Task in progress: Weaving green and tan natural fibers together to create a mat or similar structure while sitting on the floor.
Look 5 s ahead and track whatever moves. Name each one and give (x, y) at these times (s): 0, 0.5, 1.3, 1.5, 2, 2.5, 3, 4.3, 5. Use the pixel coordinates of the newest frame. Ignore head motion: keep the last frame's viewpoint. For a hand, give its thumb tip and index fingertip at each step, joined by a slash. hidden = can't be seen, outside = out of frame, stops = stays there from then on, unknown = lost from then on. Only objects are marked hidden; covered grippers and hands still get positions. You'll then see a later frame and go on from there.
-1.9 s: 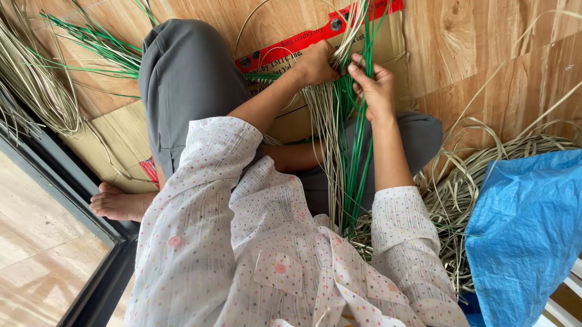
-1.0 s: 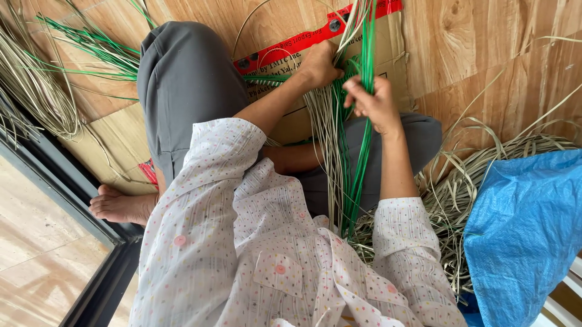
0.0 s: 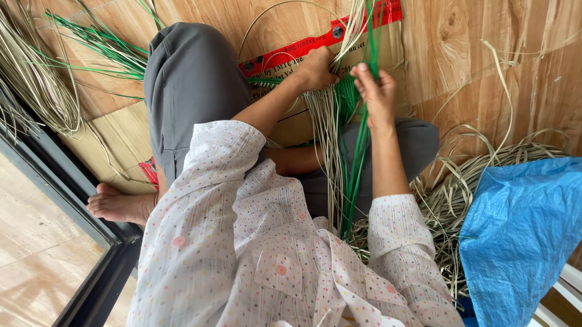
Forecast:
bundle of green and tan fiber strands: (371, 86) (360, 98) (361, 95) (364, 95) (364, 89) (363, 93) (357, 97) (358, 95) (366, 93)
left hand: (340, 83)/(335, 70) (343, 85)/(336, 76) (333, 83)/(327, 79) (335, 84)/(330, 78) (339, 79)/(332, 78) (339, 82)/(333, 78) (327, 77)/(333, 76) (333, 83)/(333, 76) (324, 83)/(330, 78)
right hand: (360, 67)/(357, 67) (342, 96)/(340, 101) (338, 94)/(340, 103) (343, 88)/(344, 97) (350, 70)/(349, 71) (347, 83)/(346, 80) (340, 94)/(340, 106) (339, 89)/(340, 89) (343, 84)/(342, 90)

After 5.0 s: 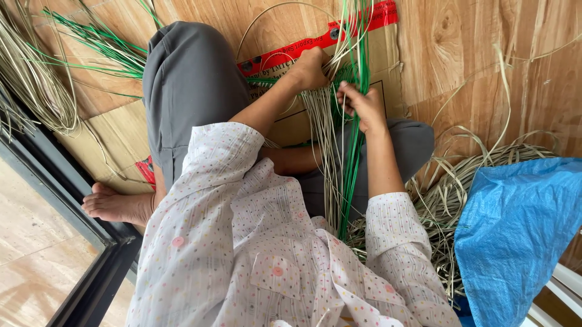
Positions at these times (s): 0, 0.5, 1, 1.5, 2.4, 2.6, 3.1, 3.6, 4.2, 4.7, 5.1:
bundle of green and tan fiber strands: (363, 93) (353, 96) (349, 99) (356, 94) (349, 99) (360, 93) (351, 96) (349, 89) (354, 90) (344, 93) (351, 86)
left hand: (322, 83)/(328, 78) (336, 85)/(331, 71) (322, 88)/(321, 78) (325, 83)/(328, 79) (318, 81)/(326, 71) (325, 78)/(331, 73) (313, 84)/(319, 78) (327, 79)/(323, 78) (321, 80)/(328, 75) (314, 77)/(319, 75) (319, 81)/(318, 80)
right hand: (341, 84)/(339, 90) (334, 85)/(333, 95) (326, 97)/(330, 110) (341, 77)/(337, 79) (330, 93)/(330, 99) (345, 81)/(342, 88) (331, 91)/(330, 99) (328, 78)/(333, 71) (345, 68)/(344, 74) (325, 93)/(328, 100) (335, 72)/(338, 63)

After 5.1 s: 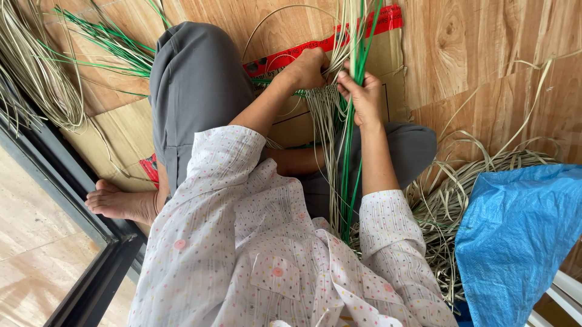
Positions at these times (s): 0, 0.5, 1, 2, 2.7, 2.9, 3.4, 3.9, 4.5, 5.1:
bundle of green and tan fiber strands: (356, 87) (350, 96) (346, 98) (346, 98) (346, 96) (344, 94) (346, 93) (341, 92) (344, 86) (351, 90)
left hand: (323, 82)/(323, 81) (324, 85)/(328, 78) (318, 78)/(325, 75) (327, 83)/(322, 76) (313, 76)/(320, 71) (316, 79)/(316, 77) (313, 82)/(317, 80) (309, 86)/(316, 79) (317, 79)/(320, 81) (320, 75)/(323, 77)
right hand: (340, 74)/(343, 65) (328, 93)/(333, 97) (326, 96)/(329, 111) (330, 94)/(326, 100) (326, 92)/(326, 99) (326, 96)/(327, 101) (326, 90)/(323, 96) (326, 91)/(333, 104) (324, 77)/(329, 83) (332, 84)/(330, 83)

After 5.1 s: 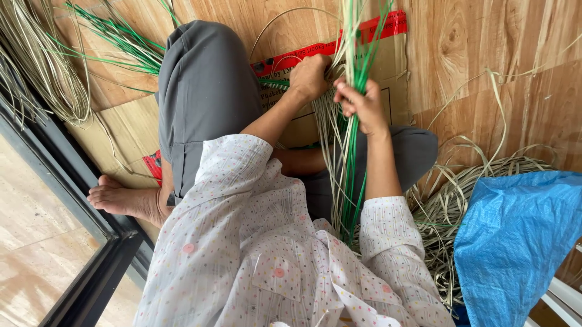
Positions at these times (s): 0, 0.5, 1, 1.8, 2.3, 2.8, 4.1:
bundle of green and tan fiber strands: (357, 93) (345, 100) (354, 93) (352, 95) (346, 101) (343, 99) (354, 85)
right hand: (339, 86)/(336, 85) (324, 105)/(331, 108) (338, 79)/(340, 69) (338, 88)/(335, 85) (329, 102)/(332, 105) (326, 104)/(330, 111) (343, 63)/(336, 70)

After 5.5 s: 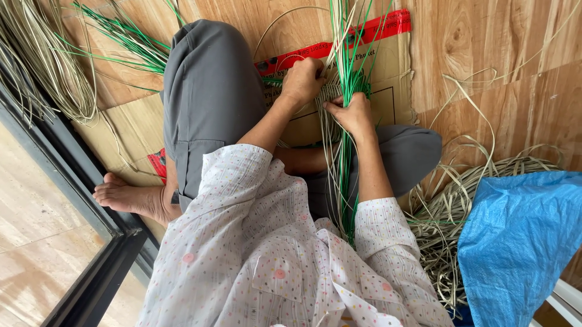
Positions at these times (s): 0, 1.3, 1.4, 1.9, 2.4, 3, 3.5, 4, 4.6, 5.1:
left hand: (323, 81)/(317, 80) (317, 80)/(321, 74) (320, 79)/(322, 75) (316, 81)/(320, 82) (321, 78)/(317, 83) (311, 79)/(318, 79) (313, 80)/(314, 84) (317, 76)/(316, 76) (311, 85)/(317, 81) (310, 78)/(315, 78)
right hand: (325, 104)/(330, 108) (329, 104)/(331, 107) (329, 105)/(333, 108) (337, 82)/(332, 84) (334, 74)/(330, 75) (324, 97)/(326, 103) (333, 80)/(334, 71) (340, 83)/(340, 104) (325, 101)/(327, 108) (325, 83)/(325, 93)

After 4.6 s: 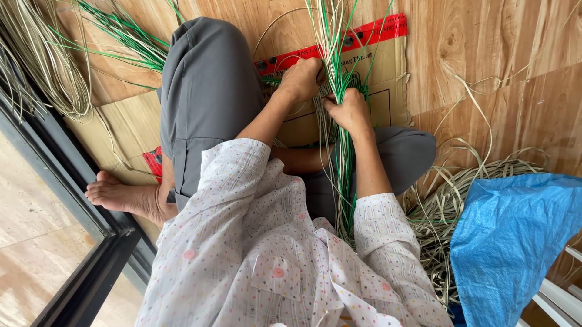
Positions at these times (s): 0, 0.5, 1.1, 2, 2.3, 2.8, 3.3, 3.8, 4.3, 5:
bundle of green and tan fiber strands: (340, 98) (343, 93) (339, 88) (343, 89) (338, 87) (331, 86) (332, 85) (355, 87) (336, 92) (343, 87)
left hand: (311, 85)/(318, 81) (311, 78)/(316, 78) (319, 58)/(315, 67) (314, 77)/(316, 67) (310, 76)/(315, 61) (303, 70)/(313, 57) (311, 80)/(306, 58) (301, 84)/(316, 79) (302, 87)/(311, 69) (301, 78)/(315, 82)
right hand: (326, 101)/(328, 108) (326, 83)/(326, 93) (326, 75)/(326, 77) (327, 77)/(325, 78) (322, 72)/(319, 72) (313, 79)/(335, 90) (315, 74)/(321, 82) (341, 69)/(335, 52) (317, 100)/(328, 104) (329, 70)/(330, 81)

